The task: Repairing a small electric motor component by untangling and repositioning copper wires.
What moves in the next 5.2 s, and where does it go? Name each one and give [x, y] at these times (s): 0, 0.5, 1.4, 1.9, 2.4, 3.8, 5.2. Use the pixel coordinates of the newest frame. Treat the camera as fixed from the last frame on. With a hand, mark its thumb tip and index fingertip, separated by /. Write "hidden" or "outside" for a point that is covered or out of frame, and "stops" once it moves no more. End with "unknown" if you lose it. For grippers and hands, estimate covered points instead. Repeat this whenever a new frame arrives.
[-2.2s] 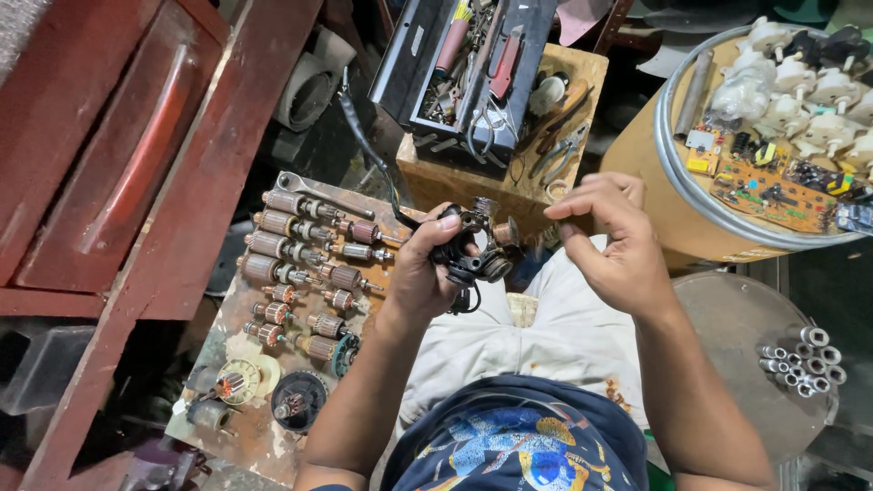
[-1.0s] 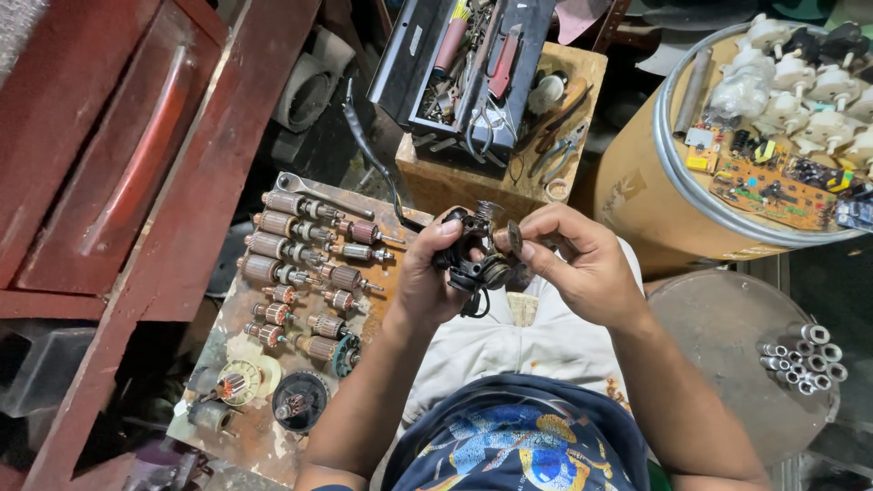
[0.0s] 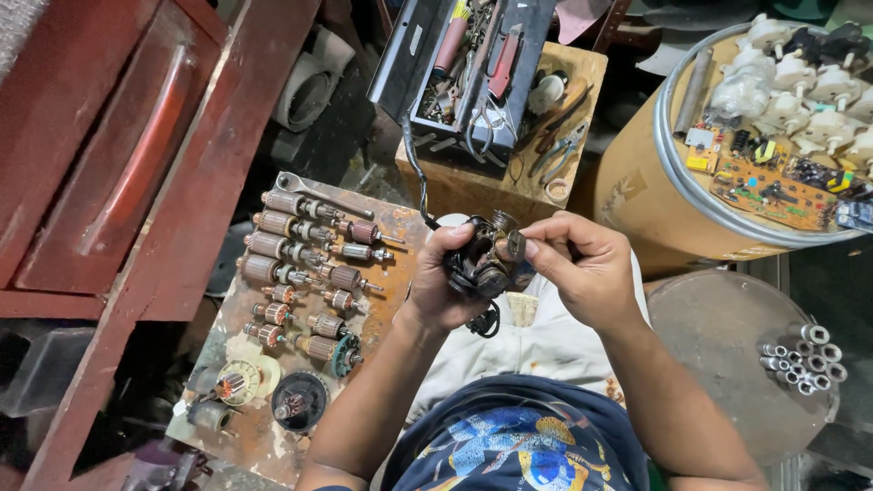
black motor stator with copper coils and cable: [486, 256] [486, 262] [507, 242] [497, 241] [498, 248] [496, 253] [498, 259]
left hand: [466, 221]/[489, 231] [472, 236]/[476, 236] [480, 219]/[488, 218] [471, 224]/[479, 219] [474, 230]/[484, 222] [474, 226]/[480, 228] [484, 235]/[485, 235]
right hand: [520, 246]/[519, 238] [530, 241]/[526, 233] [562, 245]/[563, 241] [576, 231]/[566, 209] [535, 246]/[534, 232] [544, 237]/[540, 233] [561, 212]/[557, 211]

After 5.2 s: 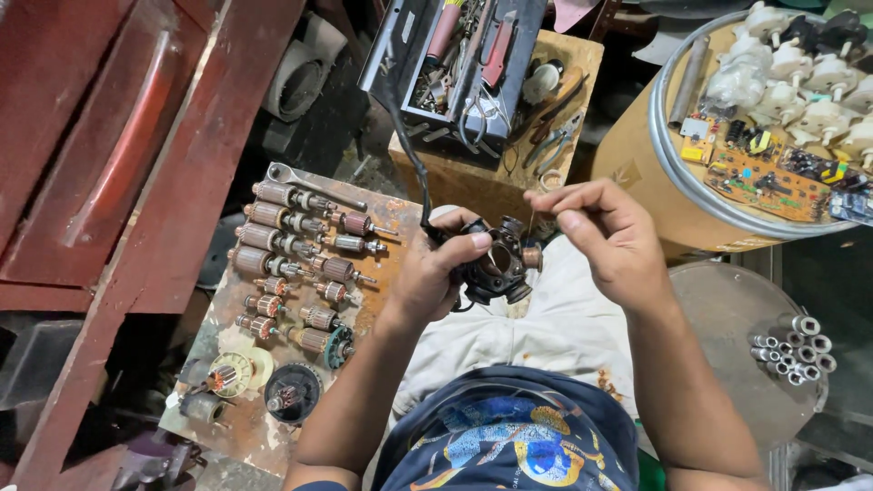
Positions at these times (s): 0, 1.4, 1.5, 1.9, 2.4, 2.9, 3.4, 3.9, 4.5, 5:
black motor stator with copper coils and cable: [498, 261] [494, 256] [488, 245] [487, 252] [474, 237] [478, 238] [480, 235] [476, 232] [481, 240] [494, 258]
left hand: [483, 236]/[485, 235] [479, 230]/[478, 232] [478, 222]/[473, 224] [468, 225]/[471, 227] [465, 215]/[461, 217] [469, 217]/[466, 221] [474, 219]/[466, 217] [473, 218]/[464, 217] [461, 223]/[470, 216] [489, 241]/[482, 236]
right hand: [563, 214]/[558, 212] [586, 226]/[577, 223] [603, 253]/[595, 252] [537, 234]/[520, 205] [568, 262]/[558, 247] [564, 228]/[557, 204] [535, 244]/[532, 230] [540, 254]/[538, 248] [535, 245]/[530, 244] [589, 192]/[582, 192]

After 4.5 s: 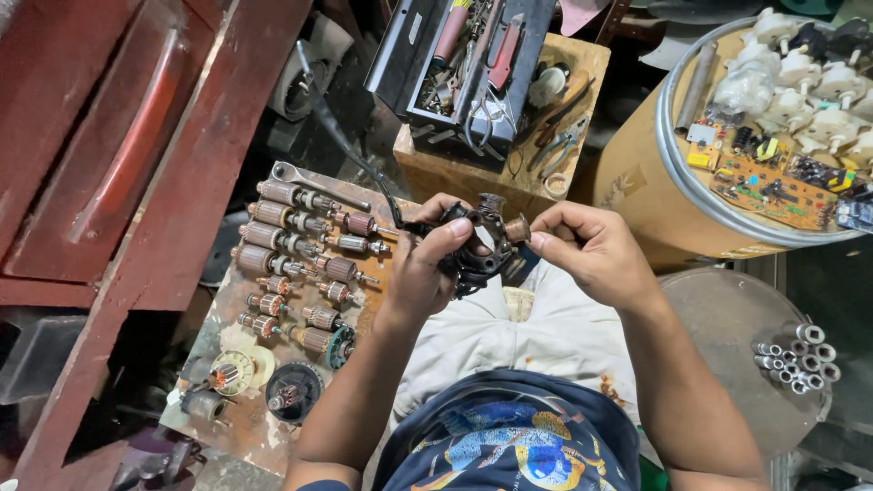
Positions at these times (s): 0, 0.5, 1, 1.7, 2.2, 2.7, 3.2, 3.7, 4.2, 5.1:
black motor stator with copper coils and cable: [483, 240] [495, 258] [487, 250] [495, 254] [481, 241] [471, 229] [485, 246] [472, 226] [497, 217] [489, 181]
left hand: [463, 223]/[471, 216] [490, 241]/[484, 237] [472, 227]/[477, 225] [481, 238]/[482, 233] [460, 219]/[465, 218] [450, 205]/[454, 209] [486, 229]/[475, 229] [454, 205]/[456, 208] [485, 195]/[488, 195] [483, 158]/[481, 158]
right hand: [536, 245]/[531, 244] [590, 193]/[583, 193] [551, 224]/[545, 222] [559, 221]/[554, 216] [550, 244]/[547, 240] [564, 250]/[563, 250] [617, 247]/[607, 245] [563, 223]/[568, 211] [579, 199]/[583, 182] [559, 134]/[549, 137]

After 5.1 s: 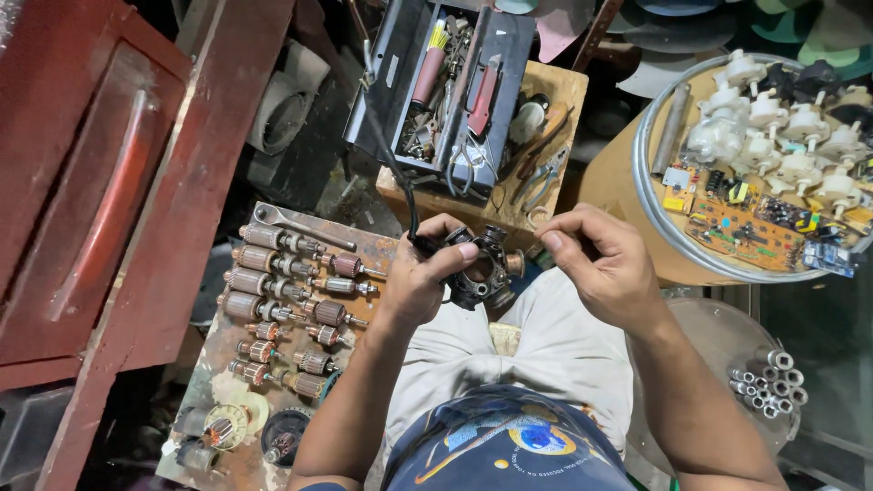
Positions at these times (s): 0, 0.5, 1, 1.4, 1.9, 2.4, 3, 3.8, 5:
black motor stator with copper coils and cable: [479, 267] [484, 263] [474, 254] [485, 266] [467, 251] [468, 259] [486, 278] [478, 270] [477, 274]
left hand: [472, 247]/[470, 242] [467, 238]/[477, 237] [472, 234]/[467, 236] [472, 239]/[472, 238] [466, 232]/[458, 233] [451, 237]/[457, 229] [471, 252]/[481, 247] [457, 246]/[463, 246] [470, 255]/[465, 253]
right hand: [547, 235]/[537, 236] [534, 252]/[522, 255] [588, 298]/[578, 302] [545, 257]/[543, 264] [590, 279]/[581, 283] [594, 224]/[588, 235] [543, 281]/[530, 265] [524, 271]/[518, 272] [568, 262]/[557, 268]

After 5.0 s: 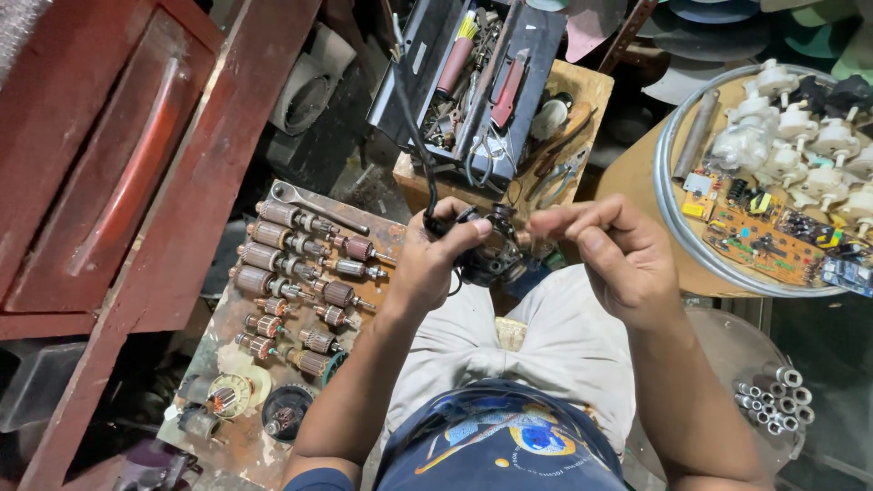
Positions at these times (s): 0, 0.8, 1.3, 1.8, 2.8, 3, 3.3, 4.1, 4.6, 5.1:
black motor stator with copper coils and cable: [490, 245] [477, 231] [485, 238] [489, 241] [489, 235] [489, 234] [495, 246] [489, 244] stops
left hand: [484, 226]/[479, 225] [466, 207]/[465, 209] [482, 220]/[477, 219] [484, 222]/[478, 223] [474, 218]/[476, 213] [472, 216]/[476, 211] [481, 223]/[486, 218] [474, 226]/[481, 217] [469, 229]/[472, 213] [483, 241]/[475, 217]
right hand: [584, 233]/[572, 239] [565, 264]/[559, 266] [587, 249]/[578, 254] [591, 236]/[580, 239] [552, 253]/[550, 208] [537, 261]/[527, 250] [536, 231]/[526, 234] [544, 251]/[529, 230] [534, 246]/[525, 237] [532, 242]/[526, 231]

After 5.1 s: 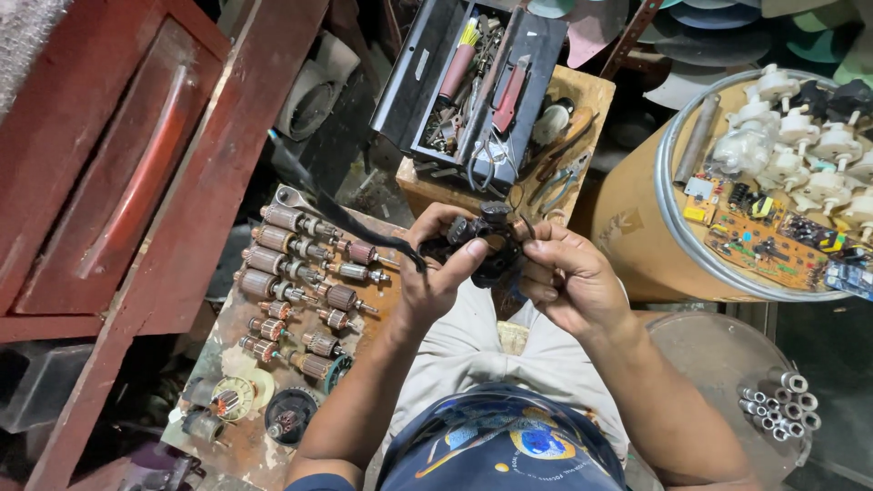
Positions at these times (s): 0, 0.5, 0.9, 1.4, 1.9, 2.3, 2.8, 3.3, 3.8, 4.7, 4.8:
black motor stator with copper coils and cable: [484, 245] [482, 249] [493, 256] [491, 255] [473, 239] [487, 252] [493, 259] [473, 240] [469, 234] [490, 254] [486, 247]
left hand: [483, 244]/[475, 221] [467, 233]/[477, 222] [484, 234]/[483, 229] [475, 230]/[477, 231] [457, 211]/[459, 214] [483, 227]/[476, 232] [486, 235]/[480, 235] [456, 211]/[456, 215] [457, 209]/[457, 212] [484, 230]/[480, 230] [479, 222]/[476, 227]
right hand: [531, 245]/[525, 234] [529, 244]/[519, 235] [565, 227]/[560, 222] [537, 233]/[532, 230] [536, 266]/[531, 266] [597, 236]/[585, 233] [549, 227]/[541, 211] [542, 260]/[534, 254] [565, 269]/[556, 266] [567, 237]/[561, 223] [579, 251]/[571, 238]

